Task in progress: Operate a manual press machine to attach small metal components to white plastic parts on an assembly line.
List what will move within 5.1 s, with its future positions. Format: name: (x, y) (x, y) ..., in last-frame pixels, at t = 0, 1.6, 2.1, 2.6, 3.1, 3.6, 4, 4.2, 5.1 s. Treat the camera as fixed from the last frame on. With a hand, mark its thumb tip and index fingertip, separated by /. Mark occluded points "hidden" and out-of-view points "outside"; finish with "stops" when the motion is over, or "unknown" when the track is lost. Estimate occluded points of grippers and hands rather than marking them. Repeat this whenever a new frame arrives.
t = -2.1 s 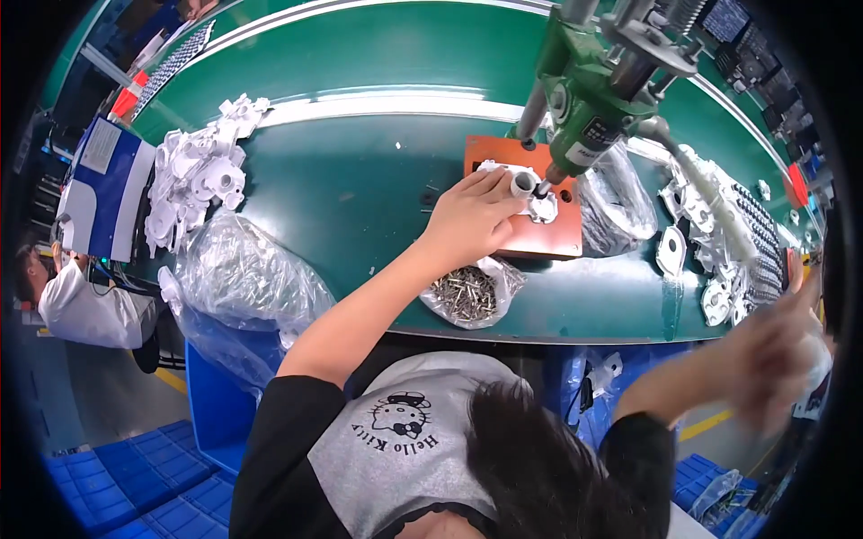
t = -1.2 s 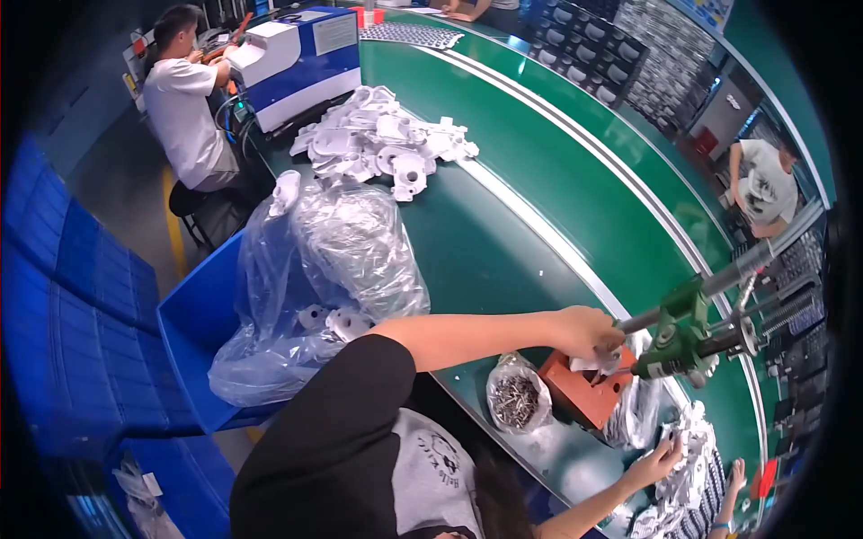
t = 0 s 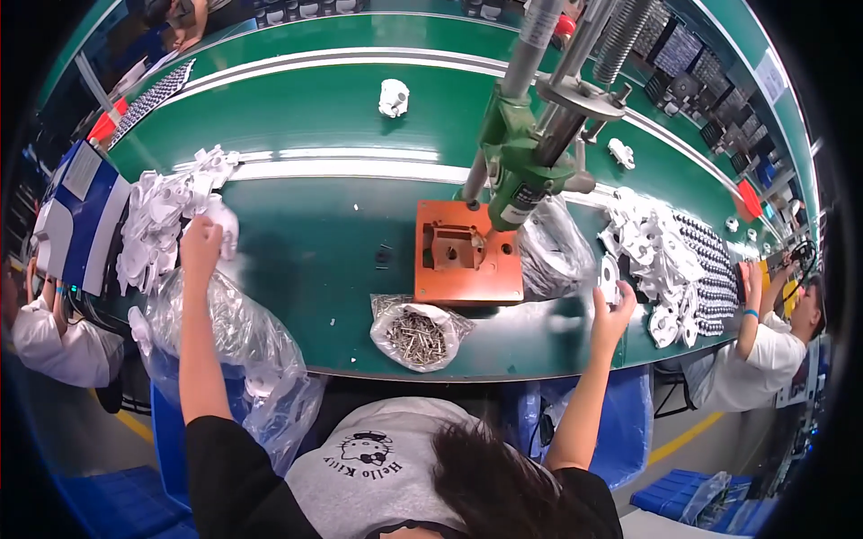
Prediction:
white plastic housing with tube: (221, 229) (484, 328) (474, 243) (473, 248) (468, 245) stops
white plastic oval plate: (610, 280) (504, 336) (494, 254) (488, 261) (487, 261) (473, 261) (482, 264) stops
left hand: (215, 227)/(210, 222) (460, 349)/(470, 328) (471, 262)/(474, 253) (464, 271)/(462, 261) (465, 270)/(461, 262) (465, 269)/(462, 261) (465, 267)/(467, 254) stops
right hand: (599, 288)/(618, 281) (477, 302)/(458, 297) (547, 225)/(546, 219) (533, 206)/(542, 193) (510, 240)/(512, 235) (490, 269)/(490, 253) (442, 348)/(440, 341) (427, 363)/(424, 356) (503, 268)/(503, 266)

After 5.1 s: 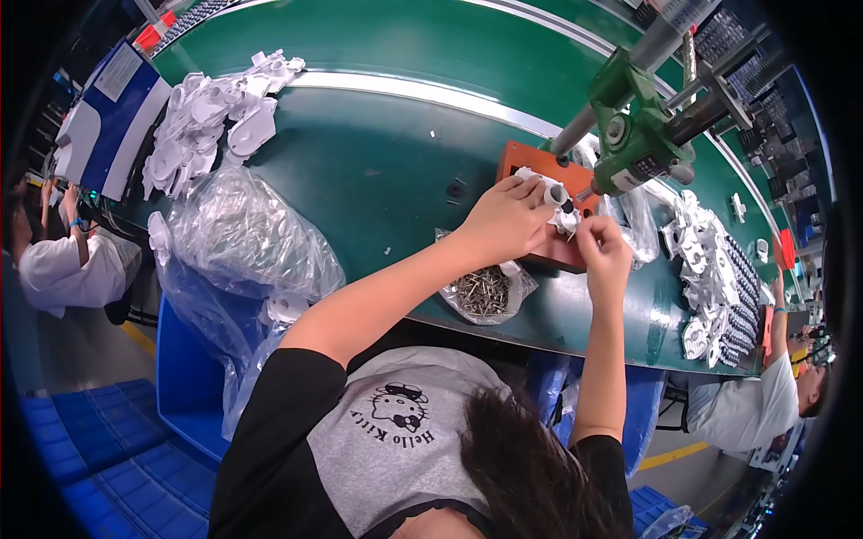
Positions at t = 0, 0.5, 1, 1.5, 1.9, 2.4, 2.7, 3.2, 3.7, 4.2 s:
metal press lever with red grip: (689, 65) (689, 65) (689, 65) (689, 65) (689, 65) (689, 65) (689, 65) (689, 65) (690, 64) (703, 256)
white plastic housing with tube: (553, 198) (548, 189) (552, 183) (551, 189) (550, 184) (545, 182) (543, 184) (549, 174) (573, 170) (601, 173)
white plastic oval plate: (565, 220) (559, 213) (562, 205) (564, 213) (562, 207) (556, 205) (555, 206) (556, 192) (588, 190) (609, 196)
small metal pin: (581, 224) (575, 210) (575, 208) (580, 207) (577, 203) (578, 202) (582, 202) (572, 208) hidden hidden
right hand: (578, 231)/(579, 229) (577, 213)/(579, 206) (576, 223)/(578, 216) (585, 215)/(587, 214) (577, 208)/(586, 208) (573, 198)/(579, 205) (580, 200)/(583, 202) (575, 217)/(577, 203) (716, 95)/(703, 73) (710, 357)/(704, 347)

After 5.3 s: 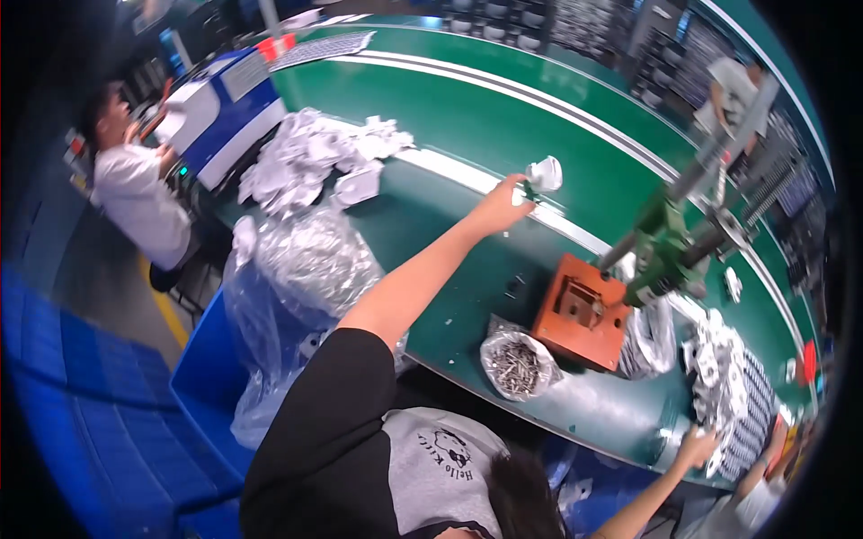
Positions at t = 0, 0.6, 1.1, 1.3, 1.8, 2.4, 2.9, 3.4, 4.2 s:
white plastic housing with tube: (357, 185) (374, 196) (512, 327) (519, 349) (553, 334) (594, 312) (591, 299) stops
white plastic oval plate: hidden (716, 426) (541, 339) (536, 352) (563, 342) (600, 324) stops
left hand: (528, 205)/(516, 174) (375, 193)/(363, 196) (521, 273)/(524, 310) (527, 287)/(532, 325) (538, 317)/(544, 313) (563, 328)/(575, 312) (569, 324)/(572, 312) (565, 351)/(576, 316) (574, 337)/(574, 317)
right hand: (695, 426)/(715, 424) (701, 426)/(728, 427) (539, 374)/(560, 325) (531, 381)/(554, 337) (535, 371)/(559, 340) (613, 354)/(607, 346) (648, 332)/(650, 334) (599, 315)/(603, 310) (525, 389)/(528, 379)

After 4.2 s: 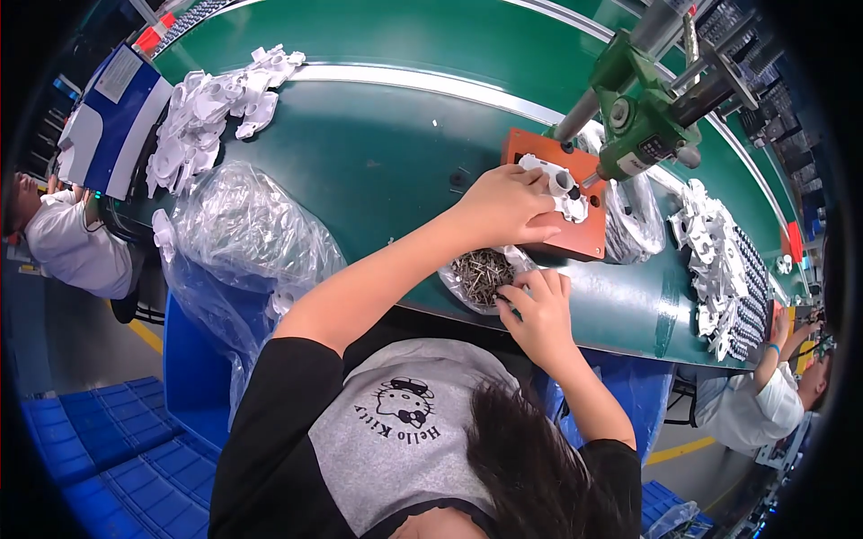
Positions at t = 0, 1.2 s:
small metal pin: (496, 295) (584, 190)
right hand: (506, 302)/(506, 290) (587, 191)/(588, 191)

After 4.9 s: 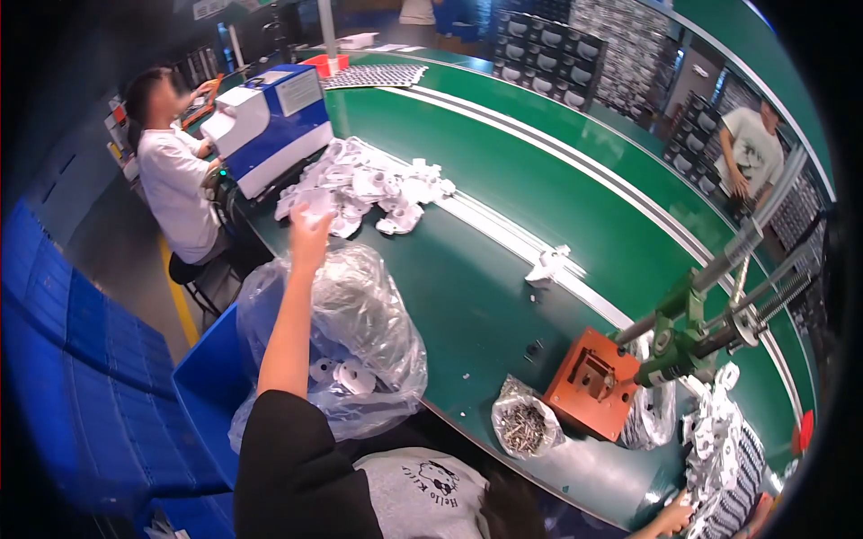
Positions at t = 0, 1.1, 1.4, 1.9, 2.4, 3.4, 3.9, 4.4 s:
white plastic housing with tube: (316, 208) (533, 309) (572, 399) (559, 400) (595, 384) (606, 372) stops
white plastic oval plate: hidden hidden (657, 454) (575, 417) (591, 406) (611, 392) (602, 393) (604, 392)
small black insert: hidden hidden hidden hidden hidden (647, 387) (608, 381) (607, 381)
left hand: (331, 215)/(308, 204) (515, 282)/(539, 300) (571, 368)/(591, 384) (567, 387)/(581, 394) (578, 404)/(575, 386) (590, 391)/(598, 382) (581, 396)/(590, 382) (579, 387)/(590, 380)
right hand: (684, 492)/(683, 510) (709, 510)/(728, 500) (641, 478)/(680, 445) (557, 443)/(598, 402) (559, 428)/(611, 403) (651, 389)/(654, 385) (613, 378)/(615, 380) (601, 400)/(617, 393)

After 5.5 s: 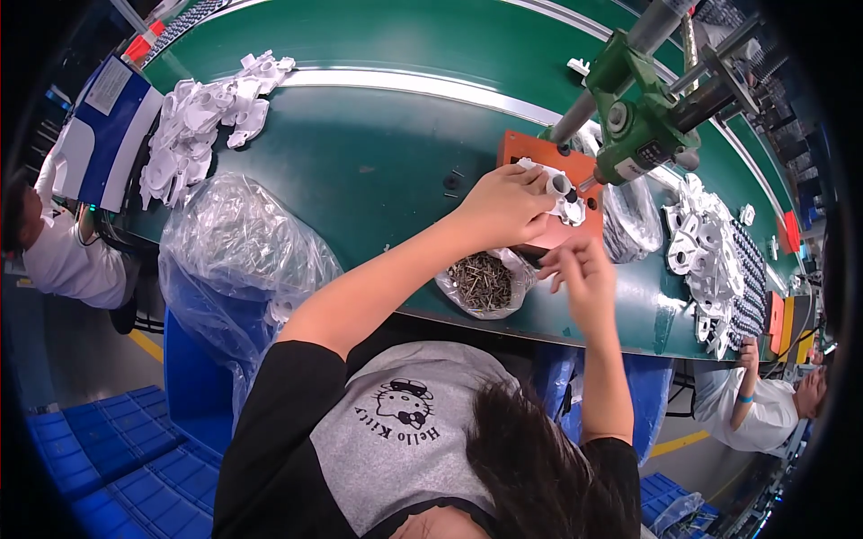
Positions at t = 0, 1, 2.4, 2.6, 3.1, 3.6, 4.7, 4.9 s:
metal press lever with red grip: (689, 40) (689, 40) (689, 40) (689, 40) (708, 49) (719, 279) (705, 32) (705, 32)
white plastic housing with tube: (556, 186) (555, 185) (553, 174) (556, 190) (573, 190) (564, 198) (520, 44) (520, 44)
white plastic oval plate: (570, 210) (569, 213) (568, 199) (566, 214) (586, 216) (577, 221) (524, 39) (524, 39)
small metal pin: (542, 271) (577, 194) hidden hidden hidden hidden hidden hidden
left hand: (542, 213)/(553, 197) (542, 215)/(545, 204) (542, 214)/(546, 197) (550, 230)/(546, 213) (537, 209)/(544, 197) (537, 219)/(545, 200) (416, 114)/(410, 98) (285, 137)/(266, 119)
right hand: (560, 250)/(558, 249) (577, 197)/(583, 194) (573, 216)/(575, 188) (577, 239)/(579, 214) (696, 14)/(682, 5) (680, 404)/(665, 400) (657, 250)/(673, 246) (665, 253)/(682, 253)

